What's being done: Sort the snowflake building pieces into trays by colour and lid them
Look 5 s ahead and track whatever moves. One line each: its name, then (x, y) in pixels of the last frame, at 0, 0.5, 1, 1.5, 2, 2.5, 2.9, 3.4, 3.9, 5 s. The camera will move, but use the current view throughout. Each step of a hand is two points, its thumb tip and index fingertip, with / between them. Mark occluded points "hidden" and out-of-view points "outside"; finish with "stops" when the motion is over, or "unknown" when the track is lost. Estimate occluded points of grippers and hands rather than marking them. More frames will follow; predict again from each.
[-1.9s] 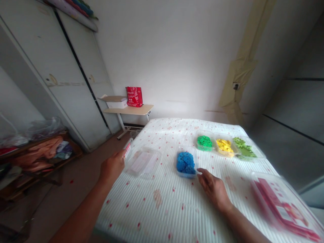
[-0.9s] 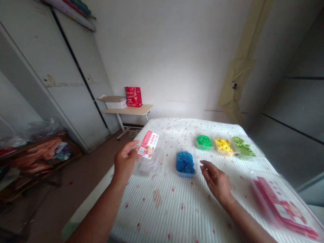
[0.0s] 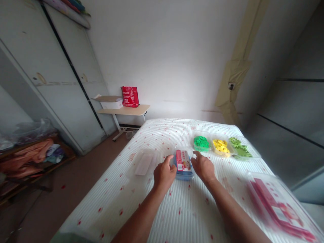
clear tray of blue snowflake pieces: (183, 169) (183, 169) (183, 165) (183, 165) (183, 166) (183, 167) (183, 167) (184, 170) (184, 171) (234, 191)
clear lid with pink and white label: (183, 161) (182, 162) (183, 162) (183, 162) (183, 163) (183, 163) (183, 163) (183, 166) (183, 166) (233, 188)
left hand: (172, 166)/(172, 157) (173, 159)/(170, 153) (175, 148)/(172, 153) (174, 149)/(173, 153) (174, 149)/(174, 152) (177, 148)/(177, 152) (176, 148)/(176, 152) (171, 162)/(170, 158) (171, 163)/(169, 158) (220, 185)/(215, 172)
right hand: (194, 159)/(194, 153) (194, 159)/(195, 153) (192, 152)/(196, 157) (192, 154)/(195, 157) (191, 154)/(194, 158) (192, 154)/(193, 159) (192, 154)/(193, 159) (190, 168)/(194, 172) (192, 168)/(195, 172) unknown

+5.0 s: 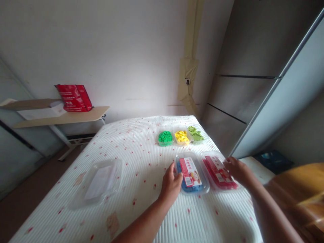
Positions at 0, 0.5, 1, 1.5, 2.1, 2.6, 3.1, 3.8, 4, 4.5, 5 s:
clear tray of bright green snowflake pieces: (165, 138) (165, 138) (165, 138) (166, 138) (147, 166) (142, 175) stops
clear tray of yellow snowflake pieces: (182, 137) (182, 137) (182, 137) (182, 137) (182, 137) (182, 137) (182, 137) (180, 138) (174, 137) (147, 139) (130, 142)
clear tray of lime green snowflake pieces: (195, 134) (195, 134) (195, 134) (195, 134) (195, 134) (195, 134) (195, 134) (192, 138) (185, 137) (158, 139) (147, 135)
left hand: (180, 174)/(176, 163) (183, 174)/(177, 161) (174, 164)/(172, 154) (165, 145)/(163, 140) (141, 182)/(140, 180) (122, 199)/(127, 185) (84, 185)/(82, 178) (81, 187)/(81, 182) (82, 187)/(83, 182) (85, 187)/(86, 182) (91, 188)/(87, 182)

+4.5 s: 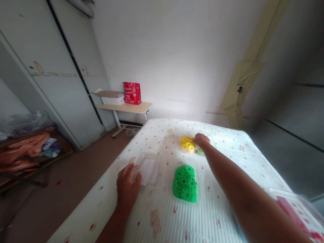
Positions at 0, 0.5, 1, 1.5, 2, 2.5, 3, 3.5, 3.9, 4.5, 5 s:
clear lid with brown and white label: hidden hidden hidden (139, 167) (131, 164) (132, 161) (187, 180) (186, 180) (186, 179) (186, 176) (185, 176)
clear tray of yellow snowflake pieces: (188, 144) (172, 142) stops
clear tray of lime green snowflake pieces: (201, 148) (191, 141) stops
left hand: (139, 172)/(138, 167) (142, 174)/(139, 167) (151, 189)/(144, 168) (138, 178)/(140, 167) (121, 170)/(125, 167) (112, 169)/(117, 165) (171, 187)/(171, 193) (171, 185)/(167, 194) (171, 170)/(168, 174) (178, 158)/(179, 162) (177, 159)/(178, 163)
right hand: (195, 142)/(197, 140) (178, 139)/(181, 138) (166, 161)/(168, 161) outside outside (195, 239)/(186, 232) (205, 192)/(202, 177) (200, 183)/(200, 174) (209, 176)/(209, 167) (195, 160)/(196, 166) (193, 162)/(195, 163)

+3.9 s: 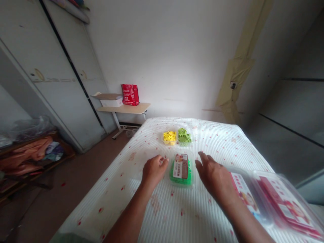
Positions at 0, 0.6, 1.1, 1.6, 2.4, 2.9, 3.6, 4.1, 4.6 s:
left hand: (167, 160)/(164, 164) (173, 151)/(175, 155) (173, 152)/(174, 155) (173, 155)/(173, 155) (170, 163)/(170, 159) (170, 163)/(170, 157) (171, 178)/(168, 164) (171, 177)/(167, 164) (174, 183)/(167, 165)
right hand: (199, 161)/(199, 155) (189, 152)/(190, 157) (188, 153)/(189, 155) (192, 165)/(192, 162) (192, 165)/(192, 163) (189, 165)/(189, 161) (192, 175)/(193, 168) (192, 174)/(193, 168) (190, 190)/(191, 172)

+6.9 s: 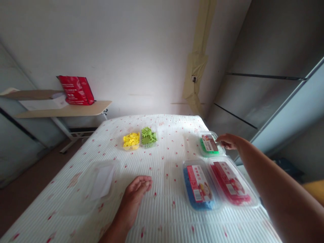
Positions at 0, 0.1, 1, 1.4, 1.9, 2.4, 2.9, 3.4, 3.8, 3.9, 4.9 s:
clear tray of bright green snowflake pieces: (210, 146) (211, 147) (205, 153) stops
clear tray of lime green snowflake pieces: (148, 136) (148, 136) (148, 136) (148, 136) (147, 143) (137, 178) (113, 200) (103, 206) stops
plain clear plastic lid: (94, 186) (94, 186) (94, 186) (94, 186) (89, 185) (89, 186) (75, 189) (120, 179) (129, 180) (126, 182) (134, 182)
left hand: (149, 181)/(150, 180) (149, 181)/(150, 181) (147, 183)/(149, 185) (84, 193)/(88, 187) (78, 198)/(73, 189) (69, 203)/(65, 191) (55, 204)/(52, 195) (124, 194)/(131, 185) (146, 198)/(148, 192) (132, 197)/(137, 191) (120, 181)/(125, 164)
right hand: (215, 141)/(219, 142) (216, 142)/(220, 143) (173, 133)/(173, 129) (157, 134)/(157, 130) (160, 144)/(160, 140) (161, 174)/(158, 158) (148, 192)/(151, 170) (151, 180)/(148, 175) (152, 178)/(147, 176) (153, 178)/(148, 176) (146, 171)/(147, 168)

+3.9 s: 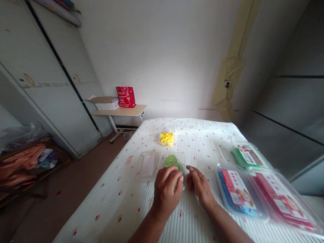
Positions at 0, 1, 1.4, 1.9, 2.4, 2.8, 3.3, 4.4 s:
clear tray of lime green snowflake pieces: (173, 167) (173, 167) (173, 167) (168, 171) (169, 171) (169, 172) (169, 174) (168, 176)
plain clear plastic lid: (172, 165) (172, 170) (172, 171) (172, 171) (172, 172) (172, 173) stops
left hand: (178, 177)/(182, 174) (163, 167)/(165, 155) (162, 155)/(163, 155) (164, 152)/(164, 157) (164, 153)/(164, 157) (164, 153)/(164, 157) (164, 154)/(164, 157) (160, 168)/(161, 162)
right hand: (192, 168)/(185, 168) (183, 163)/(182, 162) (183, 152)/(184, 157) (182, 152)/(183, 157) (181, 153)/(183, 158) (181, 153)/(182, 158) (181, 154)/(182, 159) (181, 170)/(184, 174)

